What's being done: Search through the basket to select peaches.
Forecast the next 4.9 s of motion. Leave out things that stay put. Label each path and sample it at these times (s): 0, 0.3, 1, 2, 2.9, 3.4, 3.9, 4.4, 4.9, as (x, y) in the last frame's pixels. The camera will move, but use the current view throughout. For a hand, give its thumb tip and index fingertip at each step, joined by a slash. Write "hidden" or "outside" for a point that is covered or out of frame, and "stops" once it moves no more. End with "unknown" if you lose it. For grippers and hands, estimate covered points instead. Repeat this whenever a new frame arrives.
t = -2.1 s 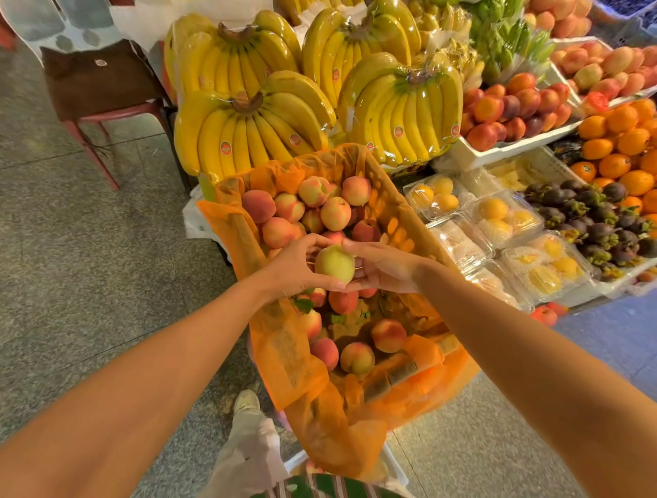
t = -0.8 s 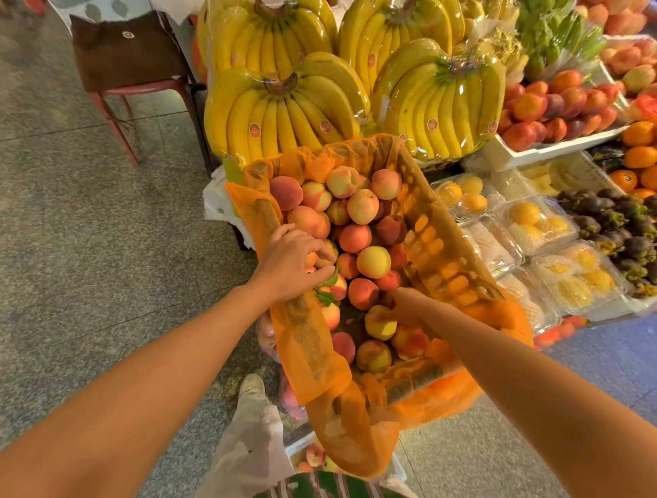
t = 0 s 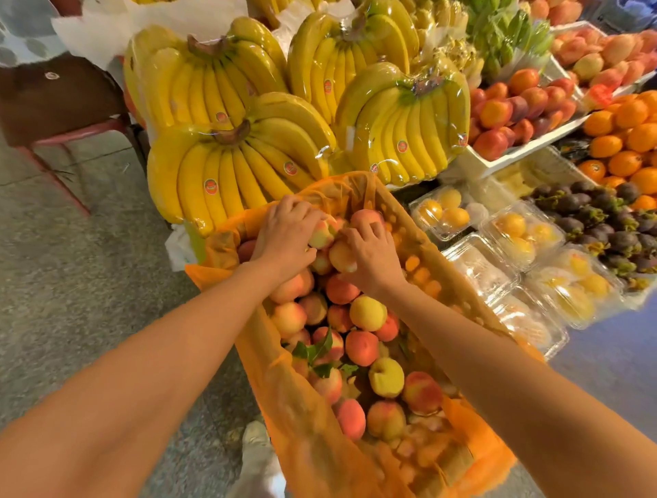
red and green peach: (321, 232) (324, 232) (325, 229) (345, 287) (347, 326) (346, 330) (365, 335) (372, 400) (366, 393)
pink and yellow peach: (366, 222) (364, 227) (371, 222) (394, 268) (381, 410) (374, 441) stops
left hand: (313, 248)/(322, 214) (319, 247)/(336, 210) (331, 250)/(331, 207) (365, 290)/(350, 264) (345, 331)/(346, 300) (345, 338)/(347, 303) (367, 342)/(366, 308) (330, 350)/(322, 342) (322, 357)/(312, 348)
right hand: (339, 275)/(344, 229) (367, 240)/(353, 213) (364, 243)/(366, 202) (412, 253)/(380, 251) (382, 409)/(370, 381) (375, 436)/(355, 415) (374, 320)/(352, 320) (377, 404)/(365, 368) (361, 388)/(356, 373)

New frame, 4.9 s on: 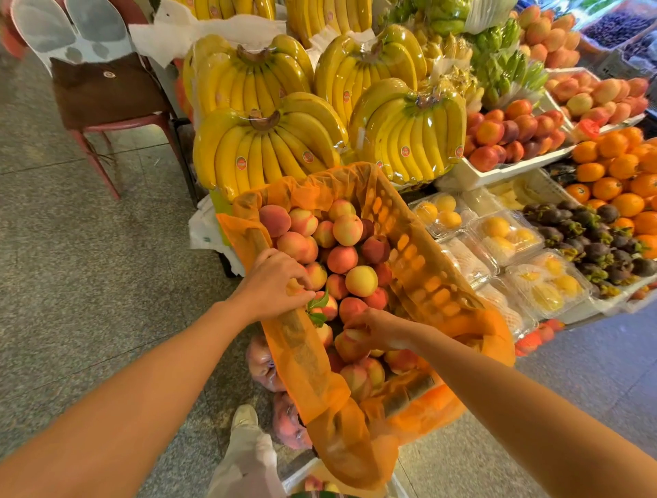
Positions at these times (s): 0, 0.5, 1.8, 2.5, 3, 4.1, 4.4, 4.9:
crimson and yellow peach: (274, 220) (280, 219) (327, 223) (345, 261) (353, 270) (349, 277) (351, 284) (368, 289)
pale yellow blushed peach: (348, 229) (348, 229) (371, 241) (384, 276) (395, 280) (398, 343) (393, 355) (388, 355)
left hand: (319, 291)/(311, 289) (292, 233)/(291, 206) (333, 232)/(331, 213) (359, 266)/(351, 246) (359, 285)/(360, 254) (354, 275)/(354, 265) (354, 279)/(356, 272) (367, 284)/(371, 282)
right hand: (348, 338)/(346, 330) (347, 234)/(356, 210) (368, 250)/(370, 227) (383, 295)/(389, 249) (397, 303)/(400, 262) (403, 347)/(385, 324) (403, 357)/(380, 341) (373, 301)/(363, 265)

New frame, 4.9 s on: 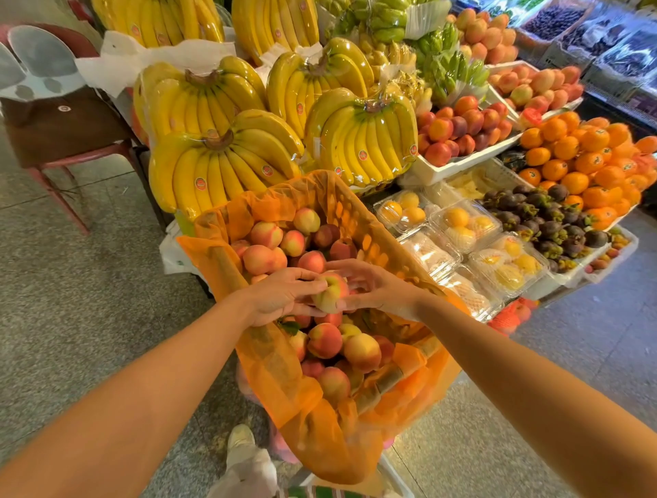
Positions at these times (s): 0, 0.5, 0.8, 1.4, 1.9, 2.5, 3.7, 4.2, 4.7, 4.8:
crimson and yellow peach: (331, 292) (354, 350) (362, 325) (306, 361) stops
orange-pink peach: (259, 260) (259, 260) (259, 260) (259, 260) (259, 260) (255, 257) (379, 249) (394, 255) (396, 267) (397, 270)
yellow peach with a pink side: (333, 284) (333, 284) (333, 284) (333, 284) (333, 284) (333, 284) (333, 284) (341, 282) (356, 267) (355, 267)
left hand: (329, 286)/(334, 284) (300, 282)/(299, 283) (286, 287)/(284, 288) (278, 287)/(279, 285) (263, 276)/(268, 272) (237, 247)/(235, 226) (335, 298)/(346, 268) (345, 302)/(350, 272) (363, 269)/(361, 266) (361, 262)/(364, 267)
right hand: (336, 302)/(325, 269) (363, 358)/(341, 334) (374, 333)/(355, 305) (313, 375)/(294, 347) (309, 302)/(305, 292) (255, 260)/(269, 244) (388, 248)/(386, 249) (401, 254)/(397, 252) (402, 270)/(399, 255) (399, 277)/(397, 256)

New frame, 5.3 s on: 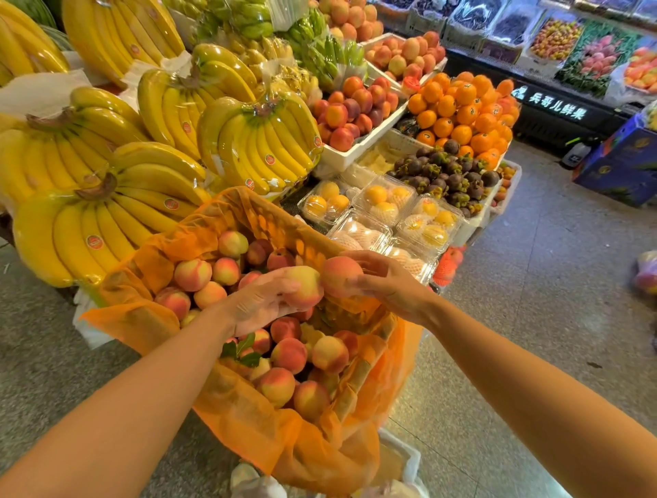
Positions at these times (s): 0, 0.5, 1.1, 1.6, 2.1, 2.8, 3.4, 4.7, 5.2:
orange-pink peach: (342, 276) (377, 273) (391, 277) (392, 276) (393, 278) (355, 295) (336, 319) stops
yellow peach with a pink side: (303, 286) (322, 299) (345, 315) (348, 311) (329, 309) stops
left hand: (304, 286)/(313, 274) (328, 312)/(326, 283) (344, 324)/(341, 308) (359, 311)/(340, 310) (336, 315)/(327, 301) (362, 293)/(362, 288) (346, 323)/(340, 310) (260, 304)/(265, 270) (257, 292)/(249, 262)
right hand: (348, 279)/(339, 258) (381, 275)/(374, 259) (394, 279)/(394, 260) (396, 279)/(393, 260) (396, 281)/(390, 261) (384, 287)/(378, 264) (386, 292)/(378, 278) (286, 313)/(283, 291) (282, 279)/(280, 259)

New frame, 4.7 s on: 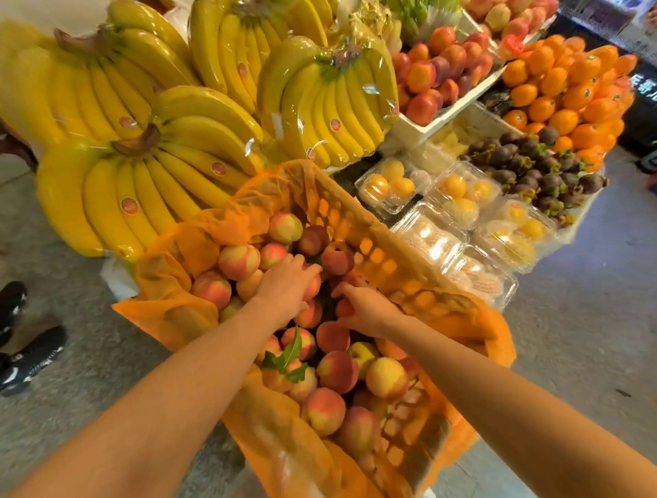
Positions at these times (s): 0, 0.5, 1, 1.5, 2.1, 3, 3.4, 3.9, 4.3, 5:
coral-red peach: (308, 284) (302, 277) (265, 269) (273, 267) (329, 290) (364, 332) (349, 364) (339, 356) (350, 362) (359, 362)
dark red peach: (337, 258) (335, 261) (327, 263) (327, 269) (381, 316) (422, 336) (416, 393) (383, 414) stops
left hand: (308, 305)/(318, 265) (314, 301)/(306, 259) (280, 288)/(258, 243) (290, 283)/(264, 243) (346, 312)/(334, 266) (384, 348)/(382, 296) (363, 393)/(359, 338) (352, 384)/(346, 330) (361, 394)/(360, 334) (282, 370)/(274, 346)
right hand: (337, 320)/(334, 292) (338, 282)/(338, 256) (334, 269)/(326, 247) (316, 276)/(327, 249) (394, 318)/(365, 290) (417, 364)/(419, 305) (414, 406)/(399, 365) (381, 433)/(361, 390) (375, 351)/(358, 331) (352, 379)/(343, 330)

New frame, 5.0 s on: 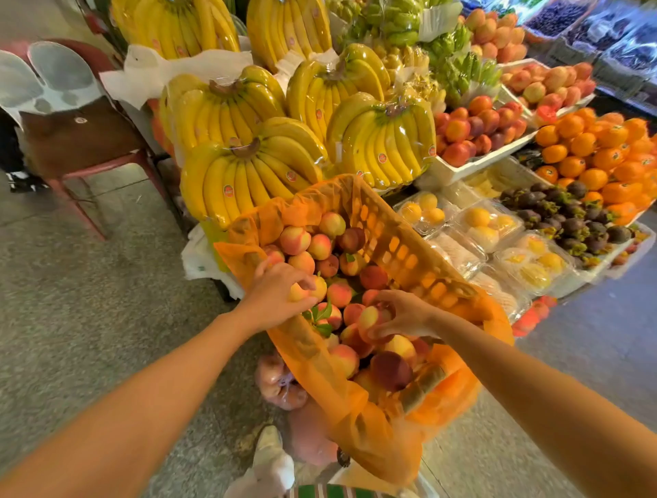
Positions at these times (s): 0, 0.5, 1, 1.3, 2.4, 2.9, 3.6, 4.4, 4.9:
pink and green mottled peach: (295, 240) (295, 240) (295, 240) (293, 238) (411, 242) (425, 274) (425, 273) (426, 272) (428, 309)
green peach with red blush: (332, 224) (332, 224) (332, 224) (332, 224) (332, 224) (333, 227) (335, 233) (373, 262) (373, 290)
left hand: (319, 296)/(314, 290) (309, 300)/(307, 288) (288, 273)/(280, 244) (278, 264)/(259, 229) (337, 244)/(338, 224) (331, 241)/(344, 220) (335, 240)/(341, 219) (393, 248)/(392, 251) (388, 283)/(387, 284)
right hand: (368, 332)/(366, 300) (377, 324)/(369, 297) (355, 294)/(356, 280) (292, 242)/(299, 220) (405, 251)/(410, 237) (423, 275)/(427, 274) (423, 274)/(422, 269) (424, 286)/(428, 257) (427, 323)/(422, 287)

